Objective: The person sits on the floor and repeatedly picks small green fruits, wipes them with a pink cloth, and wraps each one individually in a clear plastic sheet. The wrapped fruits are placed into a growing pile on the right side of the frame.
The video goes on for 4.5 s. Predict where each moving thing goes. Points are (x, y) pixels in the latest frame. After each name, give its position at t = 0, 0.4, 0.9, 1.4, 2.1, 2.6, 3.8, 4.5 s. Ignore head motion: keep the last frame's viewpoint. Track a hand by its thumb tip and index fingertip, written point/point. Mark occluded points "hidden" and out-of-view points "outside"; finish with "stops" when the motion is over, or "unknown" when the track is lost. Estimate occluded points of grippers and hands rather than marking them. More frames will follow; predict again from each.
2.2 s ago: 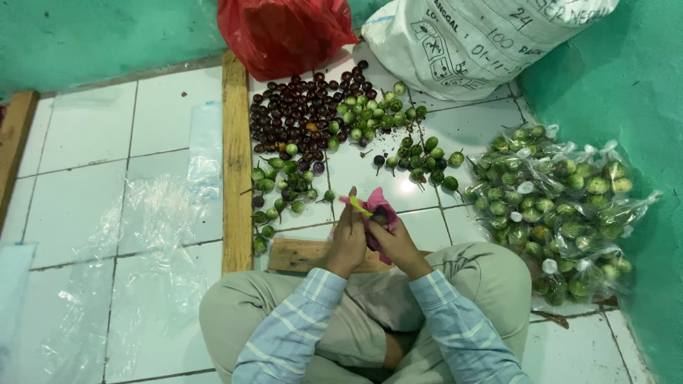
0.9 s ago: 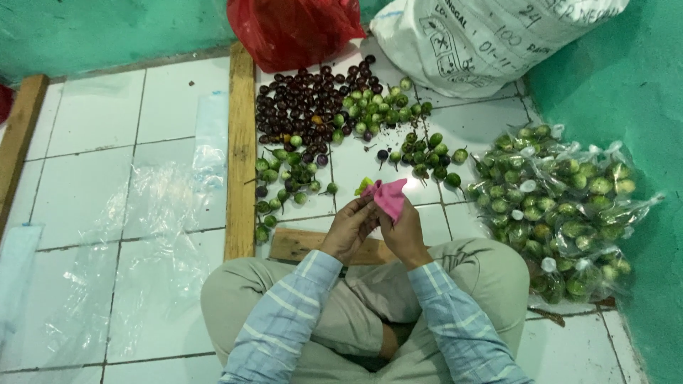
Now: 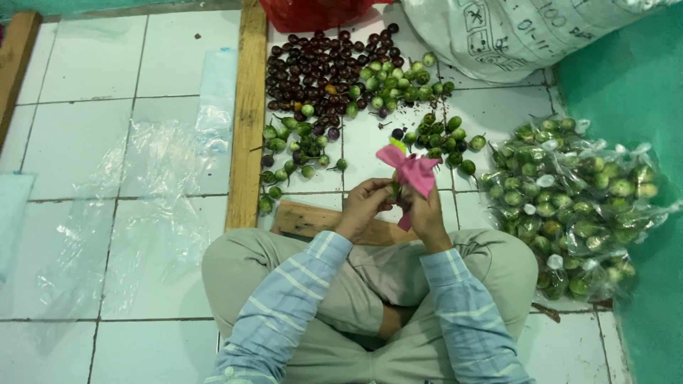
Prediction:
pink cloth: (412, 171) (418, 179) (394, 183) (397, 186) (393, 181) (396, 188) (438, 179) (415, 195)
small green eggplant: (395, 190) (401, 199) hidden hidden hidden hidden (381, 199) hidden
left hand: (393, 188)/(392, 183) (400, 202)/(401, 190) (394, 190)/(395, 184) (398, 202)/(386, 175) (390, 194)/(391, 185) (382, 186)/(390, 185) (381, 208)/(377, 195) (393, 198)/(397, 184)
right hand: (412, 182)/(406, 179) (414, 177)/(413, 177) (399, 188)/(396, 189) (401, 187)/(394, 178) (397, 185)/(392, 181) (391, 191)/(386, 184) (451, 180)/(465, 161) (407, 186)/(408, 181)

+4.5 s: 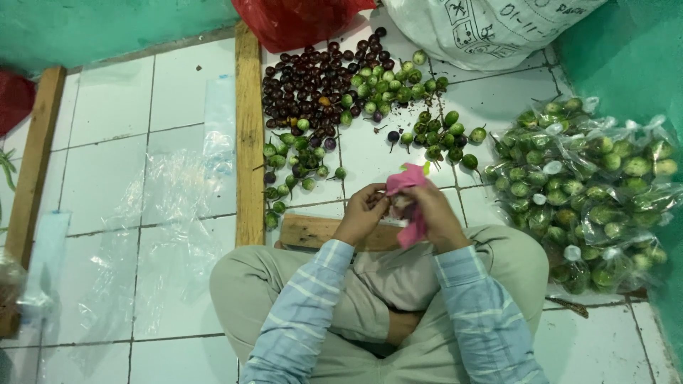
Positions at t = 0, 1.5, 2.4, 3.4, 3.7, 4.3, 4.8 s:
pink cloth: (409, 197) (402, 164) (370, 213) (384, 270) (394, 280) (374, 243) (383, 228)
left hand: (387, 202)/(391, 187) (361, 135)/(355, 123) (360, 227)/(361, 227) (372, 248)/(371, 244) (372, 258)/(373, 255) (363, 241)/(363, 236) (371, 216)/(369, 207)
right hand: (399, 189)/(401, 183) (409, 153)/(398, 151) (373, 214)/(375, 223) (381, 245)/(380, 270) (402, 257)/(393, 253) (370, 233)/(371, 249) (370, 211)/(371, 225)

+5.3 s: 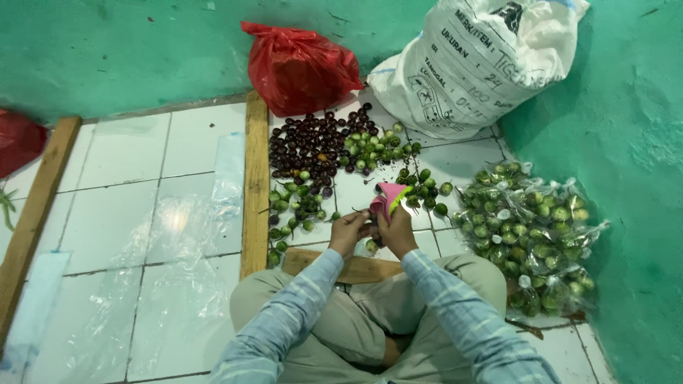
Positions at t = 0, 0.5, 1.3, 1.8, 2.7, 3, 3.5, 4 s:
pink cloth: (388, 198) (379, 232) (386, 222) (380, 228) (376, 230) (378, 230) (374, 228) (373, 229)
left hand: (371, 213)/(372, 216) (366, 222)/(368, 226) (358, 212)/(364, 210) (362, 217)/(362, 212) (363, 220)/(366, 218) (373, 225)/(373, 222) (364, 230)/(367, 227) (365, 227)/(367, 229)
right hand: (381, 214)/(384, 211) (373, 214)/(371, 213) (386, 223)/(383, 225) (378, 226)/(373, 223) (365, 228)/(366, 216) (378, 224)/(378, 226) (366, 233)/(372, 230) (364, 232)/(372, 228)

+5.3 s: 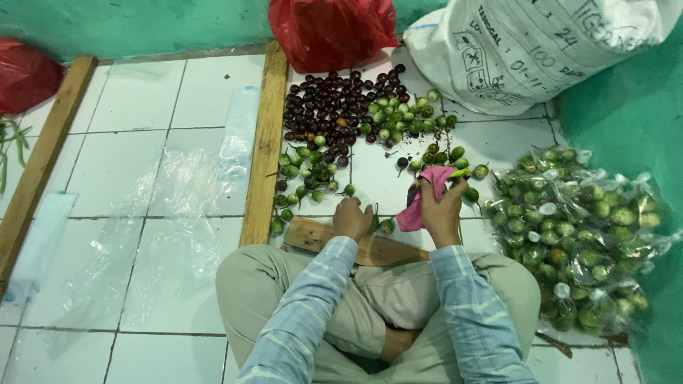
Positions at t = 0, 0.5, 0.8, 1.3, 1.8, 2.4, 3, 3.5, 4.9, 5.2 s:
pink cloth: (424, 194) (408, 190) (395, 187) (398, 181) (396, 193) (391, 207) (397, 200) (401, 196) (390, 196) (380, 208)
small green eggplant: hidden hidden hidden (367, 154) (383, 195) (380, 199) (378, 202) (379, 201) hidden (368, 213)
left hand: (369, 207)/(358, 205) (327, 162)/(320, 153) (328, 156)/(326, 155) (355, 145)/(356, 147) (367, 190)/(370, 188) (367, 192)/(374, 190) (368, 194)/(376, 193) (379, 197)/(379, 189) (373, 201)/(379, 200) (374, 201)/(378, 200)
right hand: (423, 182)/(453, 178) (402, 181)/(441, 167) (391, 178)/(415, 155) (396, 175)/(406, 157) (389, 179)/(385, 182) (382, 199)/(383, 203) (398, 187)/(391, 186) (401, 192)/(398, 186) (375, 215)/(396, 198) (377, 205)/(383, 203)

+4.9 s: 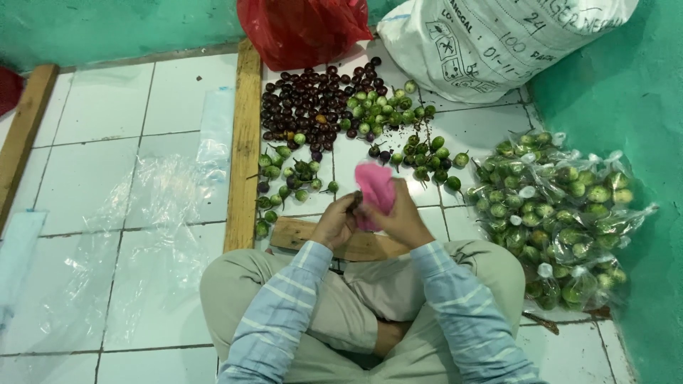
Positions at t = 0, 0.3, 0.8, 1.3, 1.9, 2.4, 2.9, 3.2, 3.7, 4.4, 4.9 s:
pink cloth: (375, 191) (366, 204) (403, 198) (386, 226) stops
small green eggplant: hidden (354, 210) (365, 200) (369, 204) stops
clear plastic bag: hidden hidden hidden hidden hidden hidden (185, 210) (197, 208) (258, 164) (354, 173) (369, 174)
left hand: (359, 197)/(364, 196) (360, 197)/(364, 196) (375, 202)/(366, 193) (377, 207)/(366, 198) (346, 210)/(337, 208) (221, 229)/(217, 225) (195, 220)/(187, 211) (190, 218)/(188, 206) (245, 199)/(239, 184) (354, 192)/(360, 192) (352, 190)/(355, 185)
right hand: (362, 211)/(381, 192) (363, 201)/(368, 198) (393, 192)/(399, 198) (385, 221)/(402, 219) (359, 222)/(350, 199) (211, 239)/(205, 228) (205, 230)/(208, 221) (189, 211)/(213, 207) (277, 165)/(275, 162) (368, 188)/(364, 191) (376, 175)/(370, 182)

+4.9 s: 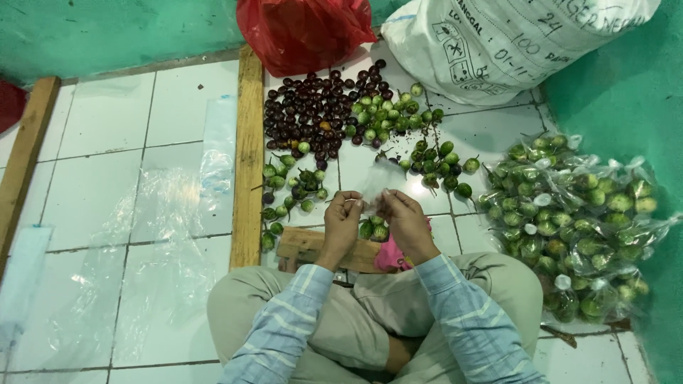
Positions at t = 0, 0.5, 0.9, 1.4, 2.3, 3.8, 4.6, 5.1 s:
small green eggplant: (380, 233) (380, 233) (380, 233) (380, 233) (380, 233) (377, 235) (358, 215) (354, 218)
clear plastic bag: (376, 188) (369, 199) (364, 199) (366, 204) (349, 201) (353, 210) (354, 214) (355, 208)
left hand: (358, 204)/(361, 198) (361, 207)/(353, 200) (360, 218)/(360, 211) (352, 208)/(357, 200) (333, 203)/(334, 194) (344, 205)/(350, 201) stops
right hand: (383, 190)/(377, 197) (370, 220)/(377, 191) (387, 204)/(385, 197) (370, 212)/(377, 196) (379, 204)/(381, 201) (380, 238)/(381, 229) (357, 224)/(359, 202) (367, 208)/(362, 199)

